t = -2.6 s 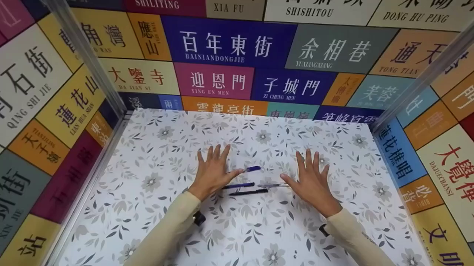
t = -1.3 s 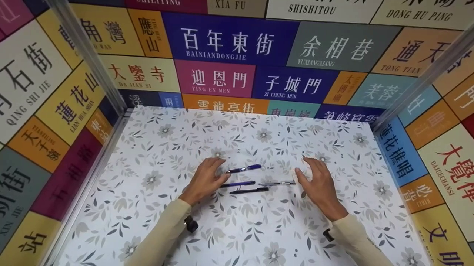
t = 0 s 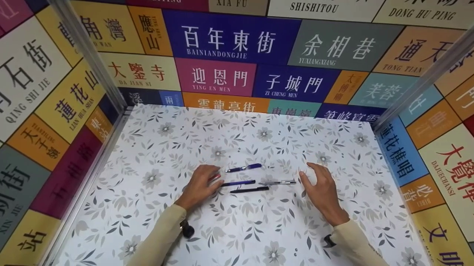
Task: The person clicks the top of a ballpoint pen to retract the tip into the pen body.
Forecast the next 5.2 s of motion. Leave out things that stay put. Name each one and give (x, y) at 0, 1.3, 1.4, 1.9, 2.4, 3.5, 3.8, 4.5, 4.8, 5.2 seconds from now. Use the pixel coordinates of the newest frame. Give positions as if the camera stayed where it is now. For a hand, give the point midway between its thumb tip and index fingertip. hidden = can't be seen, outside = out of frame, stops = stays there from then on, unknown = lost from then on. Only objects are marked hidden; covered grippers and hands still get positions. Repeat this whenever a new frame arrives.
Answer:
clear pen with red top: hidden (210, 180) (210, 180) (210, 180) (208, 182) (212, 180) (216, 179) (225, 176) (228, 175) (234, 174)
left hand: (226, 171) (218, 180) (216, 181) (210, 183) (209, 183) (215, 182) (219, 181) (227, 178) (231, 177) (235, 176)

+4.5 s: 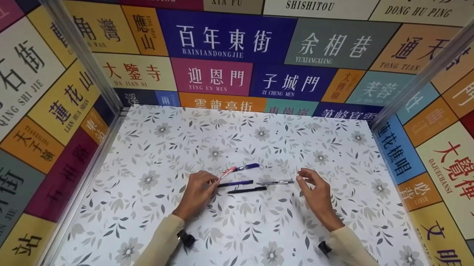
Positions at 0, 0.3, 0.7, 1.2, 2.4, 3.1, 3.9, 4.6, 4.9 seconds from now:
clear pen with red top: (222, 177) (226, 176) (232, 175) (237, 175) (251, 178) (255, 179) (257, 179) (263, 180) (265, 180)
left hand: (224, 178) (228, 177) (233, 177) (239, 177) (252, 180) (256, 181) (259, 181) (263, 182) (264, 182)
right hand: (303, 170) (303, 169) (303, 169) (302, 169) (294, 169) (290, 169) (284, 169) (280, 171) (280, 170)

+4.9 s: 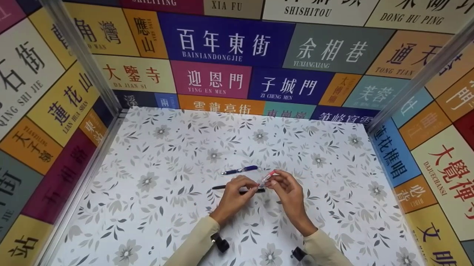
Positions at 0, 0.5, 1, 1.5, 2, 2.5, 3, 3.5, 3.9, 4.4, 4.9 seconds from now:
left hand: (263, 184) (264, 184) (265, 186) (267, 188) (268, 189) stops

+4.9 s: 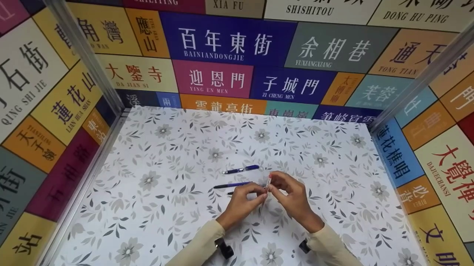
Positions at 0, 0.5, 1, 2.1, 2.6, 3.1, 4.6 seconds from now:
clear pen with red top: (268, 184) (268, 184) (265, 184) (241, 182) (230, 180) (222, 180) (207, 177)
left hand: (272, 191) (271, 190) (265, 188) (242, 184) (232, 183) (225, 181) (209, 178)
right hand: (274, 178) (275, 176) (276, 177) (291, 185) (300, 188) (306, 187) (318, 187)

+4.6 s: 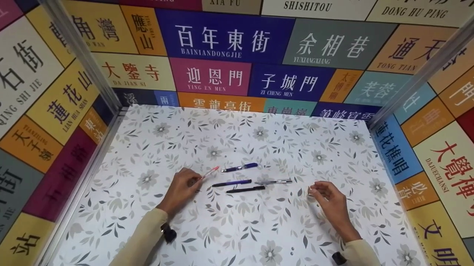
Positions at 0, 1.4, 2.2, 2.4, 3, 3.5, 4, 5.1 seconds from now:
clear pen with red top: (205, 176) (198, 171) stops
left hand: (208, 177) (202, 170) (203, 167) (205, 167) (214, 166) (220, 165) (229, 164) (242, 165)
right hand: (317, 184) (319, 184) (319, 184) (319, 185) (316, 185) (312, 186) (308, 187) (298, 186)

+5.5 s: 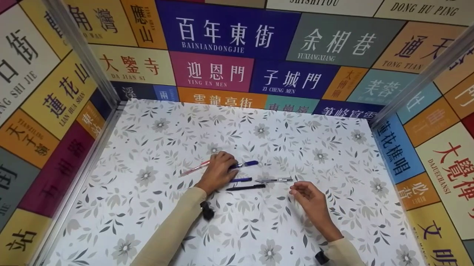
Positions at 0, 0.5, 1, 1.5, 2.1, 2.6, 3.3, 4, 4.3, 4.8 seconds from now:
blue pen with silver band: (241, 165) (241, 165) (241, 165) (240, 165) (242, 167) (245, 172) (253, 178) (263, 182) (266, 182) (271, 183)
left hand: (243, 164) (242, 163) (241, 163) (241, 164) (243, 168) (247, 173) (255, 179) (263, 182) (266, 184) (271, 185)
right hand: (297, 185) (297, 185) (298, 186) (299, 188) (299, 187) (297, 186) (291, 183) (288, 179) (286, 177) (283, 175)

